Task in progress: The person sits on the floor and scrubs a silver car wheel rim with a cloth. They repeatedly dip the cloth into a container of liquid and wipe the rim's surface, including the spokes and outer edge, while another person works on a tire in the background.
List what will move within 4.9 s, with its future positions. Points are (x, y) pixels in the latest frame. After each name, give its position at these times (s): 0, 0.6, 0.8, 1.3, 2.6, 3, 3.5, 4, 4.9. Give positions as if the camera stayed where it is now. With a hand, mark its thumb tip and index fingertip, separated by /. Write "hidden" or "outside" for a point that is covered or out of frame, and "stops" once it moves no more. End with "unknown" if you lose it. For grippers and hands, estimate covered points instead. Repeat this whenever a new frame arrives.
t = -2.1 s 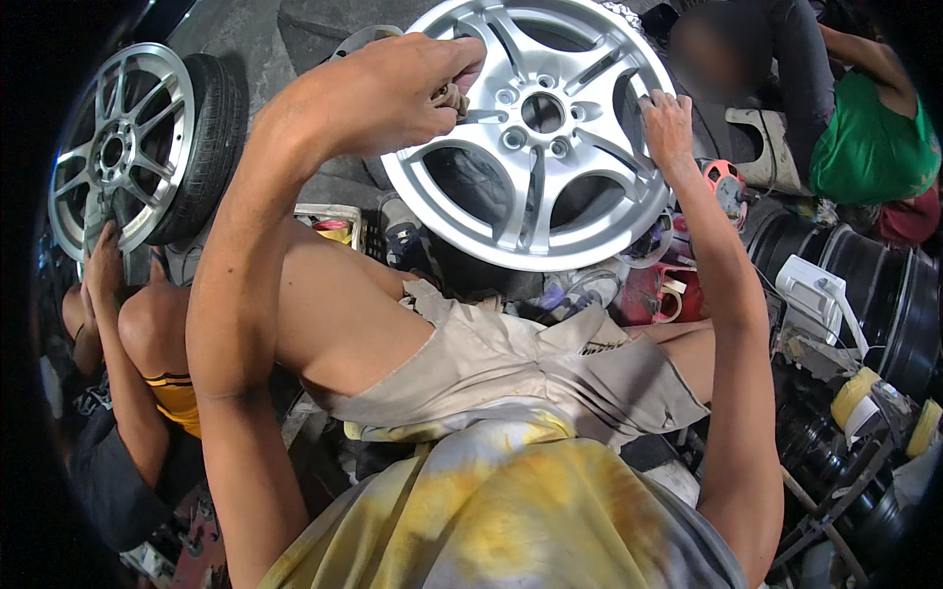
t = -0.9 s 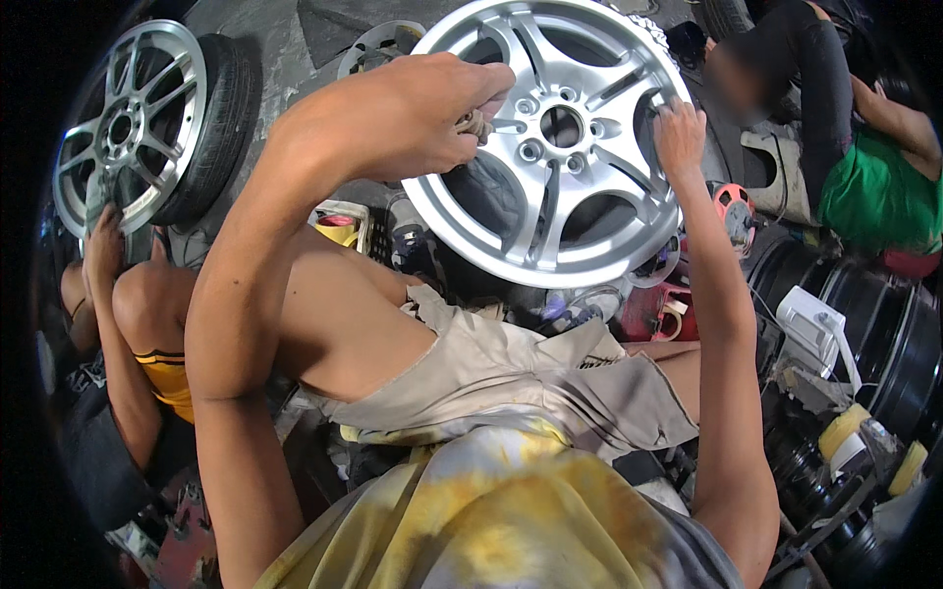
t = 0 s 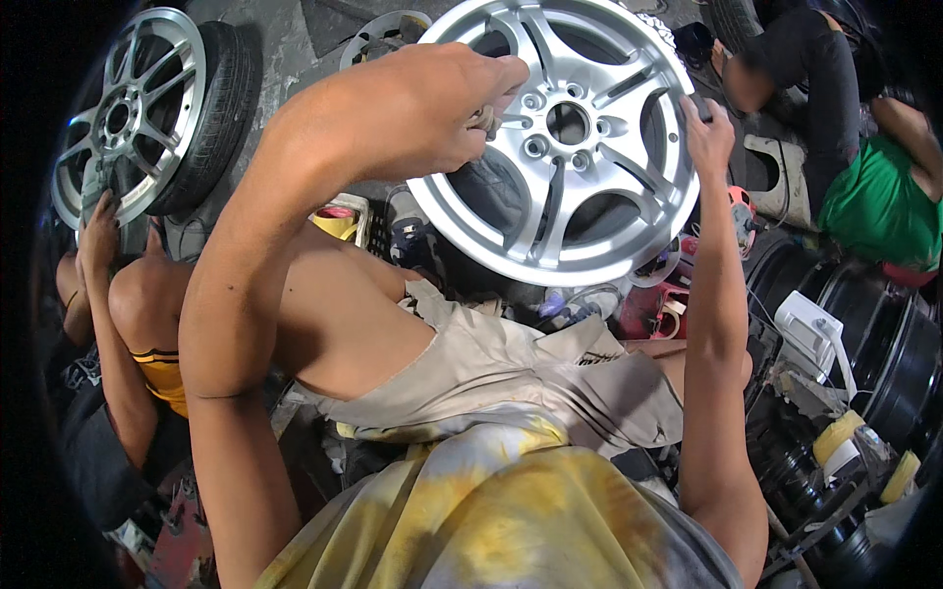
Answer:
crumpled beige cloth: (482, 118) (490, 118) (493, 119) (517, 124) (531, 136) (517, 126) (498, 112) (509, 92) (499, 86)
dark gray sandpaper piece: (698, 106) (674, 96) (674, 93) (674, 98) (680, 109) (679, 117) (688, 169) (689, 208) (620, 230)
left hand: (475, 119)/(481, 93) (478, 114)/(482, 92) (481, 112)/(485, 90) (498, 119)/(506, 96) (508, 132)/(523, 105) (508, 129)/(528, 101) (489, 132)/(511, 90) (507, 114)/(512, 76) (502, 99)/(497, 78)
right hand: (679, 101)/(692, 99) (672, 104)/(682, 98) (670, 105)/(680, 100) (674, 108)/(684, 104) (669, 108)/(682, 112) (670, 108)/(684, 112) (683, 166)/(695, 166) (685, 199)/(698, 209) (619, 240)/(618, 238)

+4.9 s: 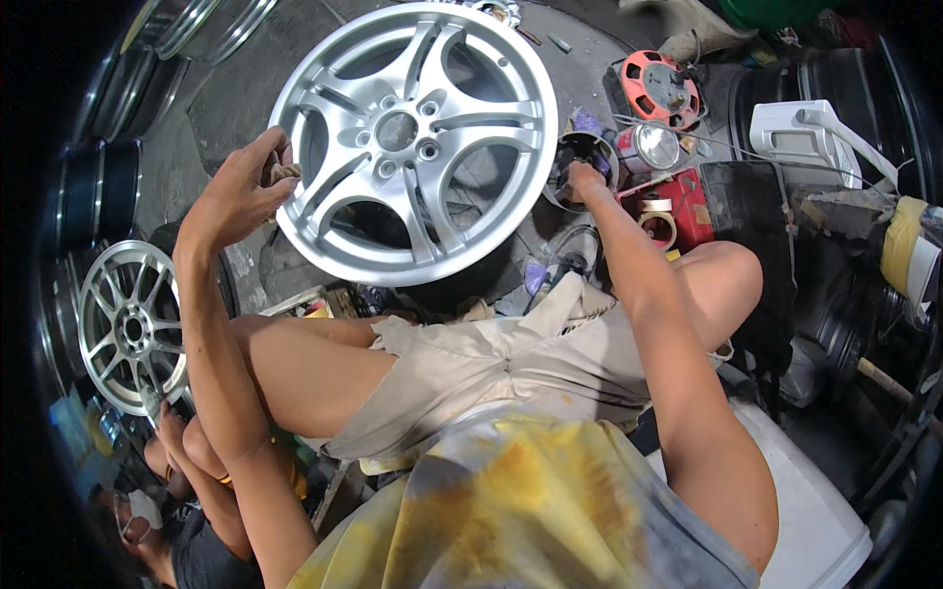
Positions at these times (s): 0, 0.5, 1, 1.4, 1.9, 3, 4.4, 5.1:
crumpled beige cloth: (284, 172) (301, 166) (450, 228) (529, 142) (536, 40) (417, 264) (327, 63) (362, 38)
dark gray sandpaper piece: (567, 171) (566, 168) (571, 158) (571, 162) (565, 163) (611, 187) (584, 168) (579, 164)
left hand: (293, 178)/(280, 168) (309, 173)/(293, 164) (452, 228)/(445, 212) (526, 158)/(536, 140) (504, 70)/(545, 52) (398, 263)/(397, 262) (320, 62)/(315, 55) (364, 38)/(360, 34)
right hand: (572, 179)/(572, 178) (571, 182)/(571, 174) (569, 170)/(571, 162) (562, 168)/(570, 157) (556, 165)/(559, 160) (618, 199)/(610, 180) (591, 184)/(588, 165) (589, 174)/(587, 161)

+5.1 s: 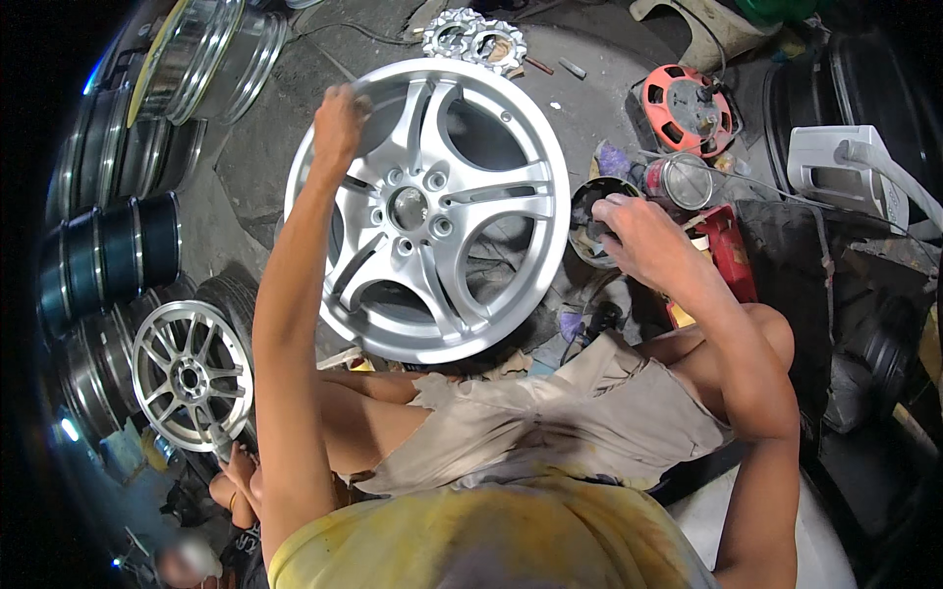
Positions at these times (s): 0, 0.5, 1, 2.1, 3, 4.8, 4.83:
crumpled beige cloth: (361, 100) (401, 85) (484, 107) (554, 139) (526, 120) (514, 263) (522, 244)
left hand: (362, 100)/(357, 96) (398, 81)/(393, 79) (489, 107)/(489, 101) (548, 141)/(536, 128) (515, 122)/(511, 119) (531, 258)/(526, 249) (535, 254)/(529, 244)
right hand: (610, 238)/(607, 223) (603, 236)/(599, 215) (604, 239)/(603, 223) (603, 252)/(599, 235) (608, 248)/(600, 231) (618, 229)/(601, 200) (617, 231)/(601, 202)

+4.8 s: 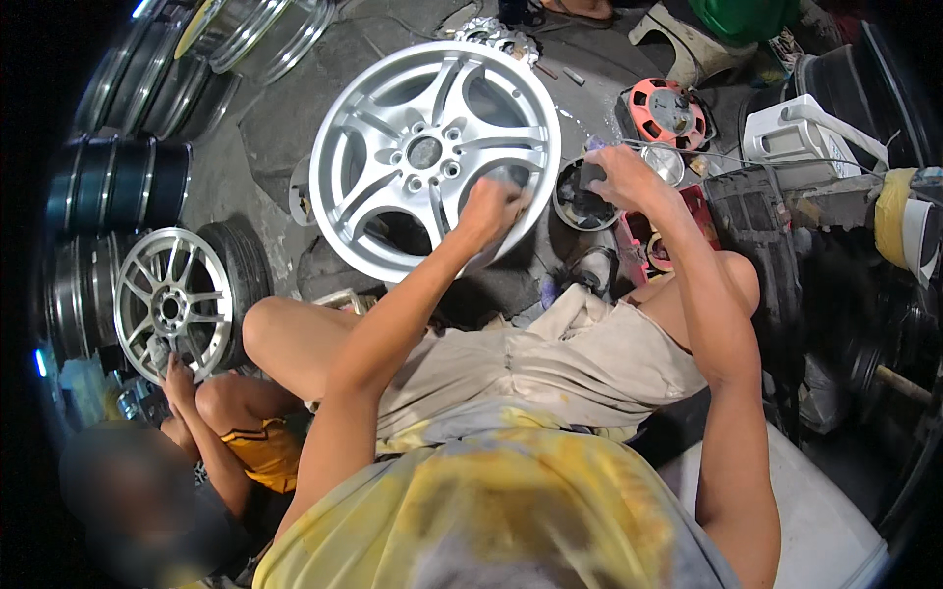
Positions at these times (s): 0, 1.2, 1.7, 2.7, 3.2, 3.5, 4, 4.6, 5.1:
crumpled beige cloth: (516, 194) (326, 226) (336, 142) (471, 113) (439, 96) (427, 168) (496, 224) (497, 231) (305, 164)
dark gray sandpaper piece: (591, 174) (578, 94) (584, 151) (473, 125) (440, 122) (480, 143) (510, 158) (515, 180) (494, 237)
left hand: (526, 202)/(521, 196) (329, 209)/(332, 223) (329, 135)/(338, 149) (458, 72)/(457, 82) (420, 67)/(433, 98) (451, 182)/(427, 187) (479, 239)/(478, 236) (481, 248)/(479, 250) (297, 167)/(304, 180)
right hand: (598, 185)/(585, 163) (574, 79)/(568, 92) (567, 136)/(562, 146) (462, 66)/(443, 68) (444, 98)/(437, 103) (484, 139)/(481, 130) (514, 155)/(512, 146) (518, 184)/(519, 172) (494, 233)/(489, 229)

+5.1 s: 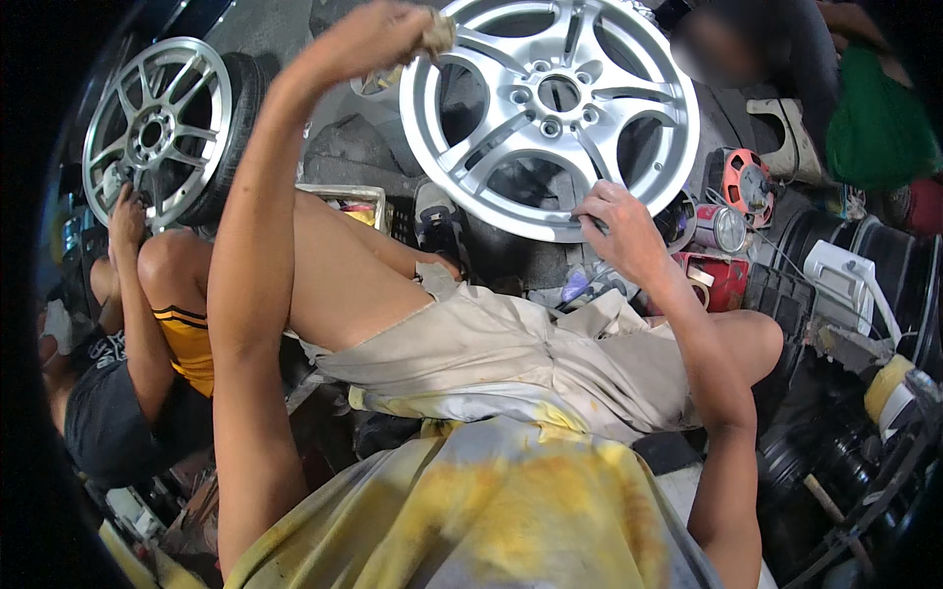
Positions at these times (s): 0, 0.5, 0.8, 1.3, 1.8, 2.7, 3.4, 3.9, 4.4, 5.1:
dark gray sandpaper piece: (586, 222) (559, 230) (554, 230) (565, 231) (551, 228) (531, 199) (565, 231) (565, 225) (567, 208) (572, 208)
left hand: (431, 29)/(418, 49) (361, 12)/(339, 46) (367, 9)/(336, 43) (382, 3)/(354, 38) (373, 3)/(356, 33) outside/(375, 25) (597, 125)/(542, 152) (337, 7)/(327, 43) (350, 5)/(334, 44) (538, 303)/(526, 291)
right hand: (589, 220)/(584, 212) (579, 225)/(566, 221) (580, 224)/(564, 219) (574, 221)/(561, 220) (567, 217)/(555, 219) (549, 190)/(537, 185) (560, 200)/(551, 175) (562, 219)/(568, 208) stops

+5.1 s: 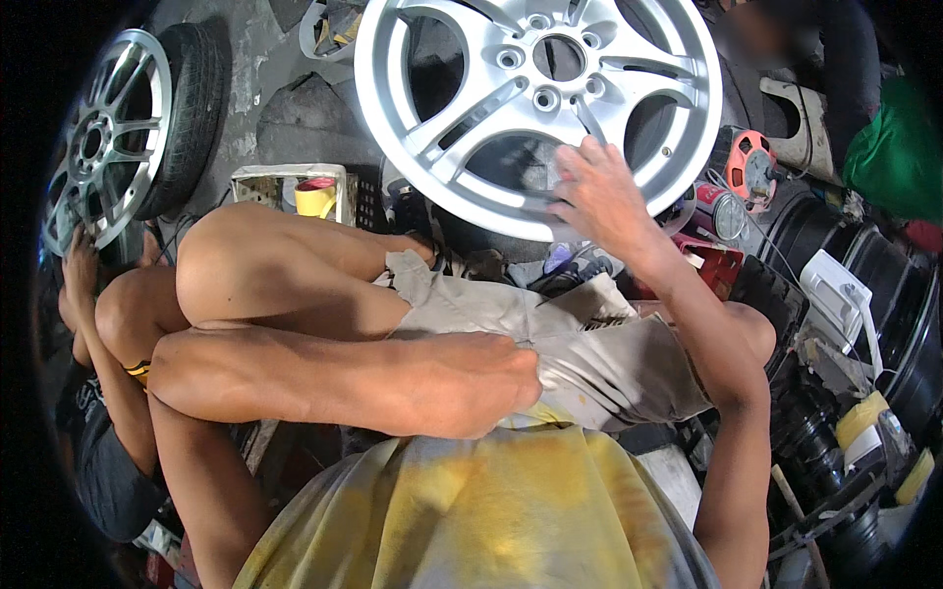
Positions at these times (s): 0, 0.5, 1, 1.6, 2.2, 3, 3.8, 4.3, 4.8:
dark gray sandpaper piece: (563, 191) (553, 191) (514, 181) (688, 180) (695, 156) (556, 231) (528, 209) (559, 212) (527, 211)
left hand: (527, 346)/(513, 325) (507, 382)/(509, 375) (499, 305)/(523, 290) (525, 283)/(539, 262) (458, 260)/(476, 241) outside outside outside outside
right hand: (552, 207)/(562, 193) (545, 207)/(556, 192) (517, 192)/(526, 176) (688, 181)/(688, 167) (693, 160)/(691, 143) (568, 234)/(552, 218) (560, 202)/(544, 201) (569, 204)/(566, 210) (553, 205)/(542, 207)

